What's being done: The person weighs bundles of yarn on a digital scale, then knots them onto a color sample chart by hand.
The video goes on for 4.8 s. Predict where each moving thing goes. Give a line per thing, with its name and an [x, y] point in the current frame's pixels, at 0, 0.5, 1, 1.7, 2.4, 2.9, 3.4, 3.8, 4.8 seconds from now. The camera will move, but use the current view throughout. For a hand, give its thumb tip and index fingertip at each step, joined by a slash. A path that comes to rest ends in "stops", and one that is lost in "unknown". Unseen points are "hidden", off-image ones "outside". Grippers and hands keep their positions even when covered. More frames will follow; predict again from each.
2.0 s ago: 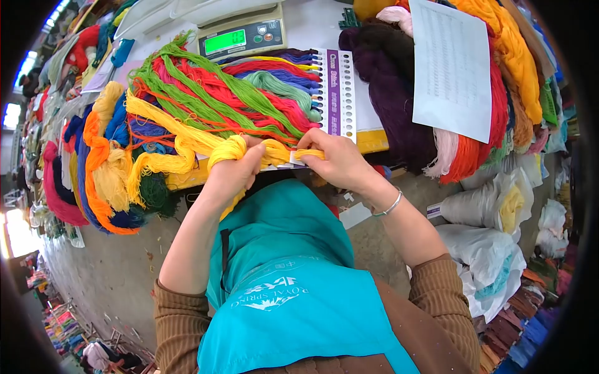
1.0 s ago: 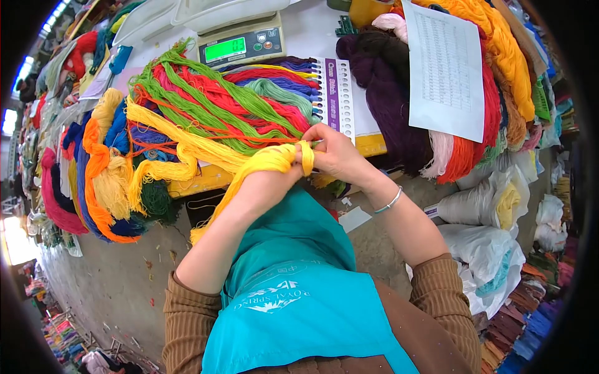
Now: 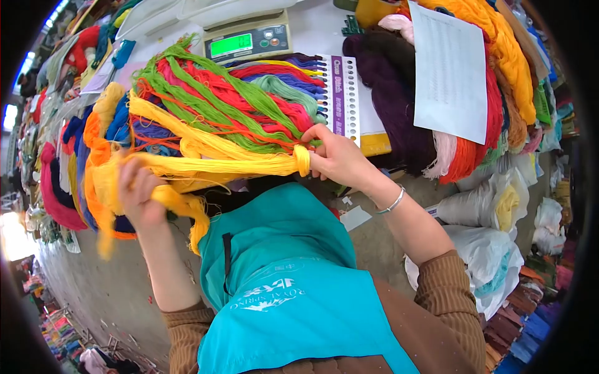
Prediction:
yellow yarn bundle: [211, 167] [247, 172] [268, 158] [267, 161] [264, 159] [243, 158] stops
yellow yarn supply hank: [183, 204] [198, 224] [209, 208] [210, 204] [211, 206] [195, 225] [193, 226] [192, 227] [205, 221]
left hand: [122, 165]/[128, 153] [267, 176]/[270, 160] [279, 167]/[285, 154] [291, 168]/[290, 158] [280, 167]/[288, 155] [267, 161]/[265, 154] [266, 163]/[265, 154] [265, 158]/[263, 151] [258, 162]/[258, 151]
right hand: [306, 155]/[308, 145] [308, 165]/[306, 156] [324, 160]/[320, 149] [325, 146]/[324, 137] [312, 163]/[310, 150] [313, 162]/[310, 151] [298, 161]/[304, 154] [301, 160]/[302, 151] [311, 161]/[310, 152]

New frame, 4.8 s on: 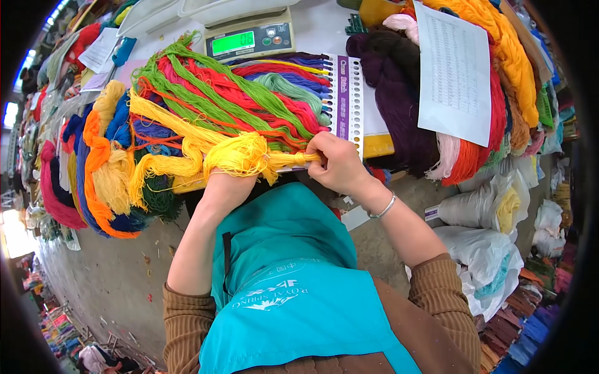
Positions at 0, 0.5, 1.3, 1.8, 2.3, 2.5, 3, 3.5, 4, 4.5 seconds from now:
yellow yarn bundle: [243, 154] [219, 166] [202, 135] [206, 135] [214, 127] [193, 120] stops
yellow yarn supply hank: [206, 222] [213, 219] [148, 173] [233, 159] [188, 187] [169, 208] [136, 224] [131, 225] [123, 232] [111, 233]
left hand: [261, 162]/[261, 152] [241, 175]/[243, 164] [104, 89]/[111, 86] [286, 161]/[290, 148] [171, 152]/[201, 138] [142, 179]/[182, 153] [111, 218]/[143, 193] [118, 221]/[141, 195] [129, 231]/[128, 209] [121, 242]/[121, 220]
right hand: [314, 162]/[314, 153] [305, 164]/[303, 155] [308, 167]/[308, 152] [306, 167]/[308, 148] [290, 170]/[293, 155] [208, 202]/[209, 193] [140, 222]/[140, 212] [138, 238]/[140, 232] [134, 221]/[130, 215] [122, 233]/[123, 228]

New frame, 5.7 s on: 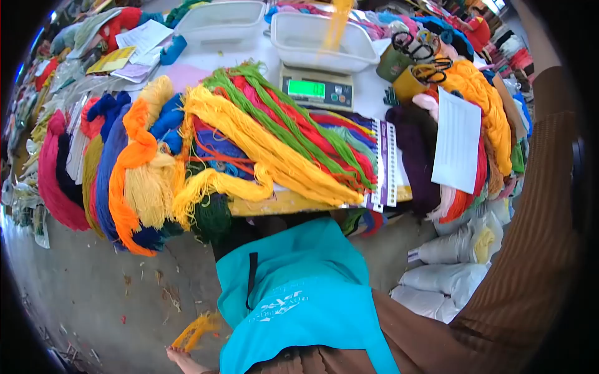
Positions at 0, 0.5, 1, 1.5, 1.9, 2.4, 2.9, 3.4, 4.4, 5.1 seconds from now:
yellow yarn bundle: hidden [329, 21] [326, 46] stops
yellow yarn supply hank: hidden [194, 320] [199, 279] [194, 273] [192, 269] [223, 229] [221, 227] [216, 229] hidden hidden

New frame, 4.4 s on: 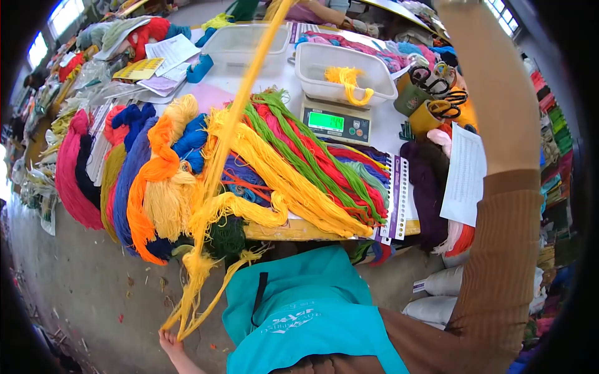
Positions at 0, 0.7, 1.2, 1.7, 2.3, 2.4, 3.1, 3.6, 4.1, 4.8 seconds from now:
yellow yarn bundle: [348, 82] [348, 82] [351, 80] [356, 82] [354, 81] [364, 82] [512, 273] [412, 278] [417, 281] [403, 265]
yellow yarn supply hank: hidden hidden [205, 310] [207, 300] [212, 300] [210, 299] [245, 286] [369, 280] [375, 282] [366, 256]

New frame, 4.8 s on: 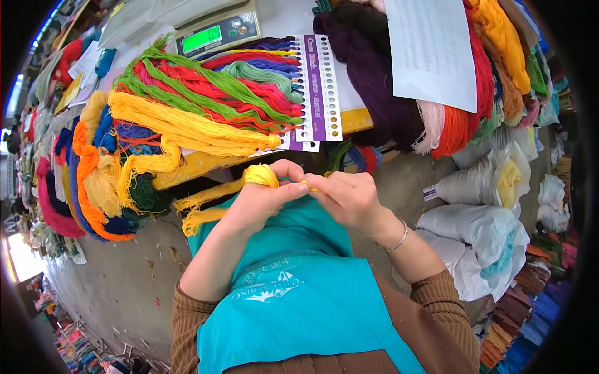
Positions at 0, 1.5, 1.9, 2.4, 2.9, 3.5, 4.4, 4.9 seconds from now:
yellow yarn bundle: [312, 184] [326, 123] [325, 120] [327, 120] [326, 121] [305, 124] [295, 123] [288, 118]
yellow yarn supply hank: [251, 180] [218, 180] [217, 179] [217, 179] [216, 180] [207, 184] [203, 182] [201, 181]
left hand: [306, 186]/[301, 183] [304, 128]/[312, 138] [307, 126]/[312, 137] [309, 126]/[313, 138] [311, 130]/[312, 138] [292, 127]/[294, 133] [279, 111]/[283, 123] [281, 124]/[296, 106]
right hand: [317, 190]/[312, 177] [315, 128]/[316, 127] [315, 127]/[318, 126] [314, 129]/[319, 127] [321, 132]/[319, 123] [323, 134]/[319, 115] [317, 135]/[315, 119] [312, 131]/[313, 118]

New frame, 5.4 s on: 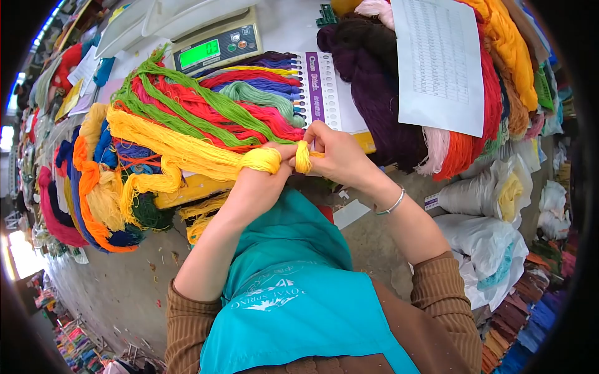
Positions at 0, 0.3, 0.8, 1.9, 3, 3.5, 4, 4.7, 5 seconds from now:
yellow yarn bundle: [281, 159] [285, 160] [269, 162] [246, 175] [260, 162] [258, 157] [256, 158] [256, 157] [237, 162]
yellow yarn supply hank: [204, 213] [208, 210] [199, 220] [219, 197] [243, 179] [243, 177] [244, 178] [239, 177] [206, 189]
left hand: [293, 161]/[305, 145] [306, 163]/[306, 157] [239, 168]/[247, 166] [255, 183]/[254, 164] [284, 184]/[284, 168] [287, 173]/[284, 162] [276, 175]/[287, 151] [268, 175]/[278, 155] [237, 179]/[242, 168]
right hand: [300, 159]/[311, 143] [300, 160]/[309, 146] [300, 159]/[307, 141] [307, 167]/[303, 158] [314, 161]/[310, 155] [313, 155]/[309, 147] [313, 150]/[305, 144] [313, 166]/[308, 154] [307, 164]/[300, 153]

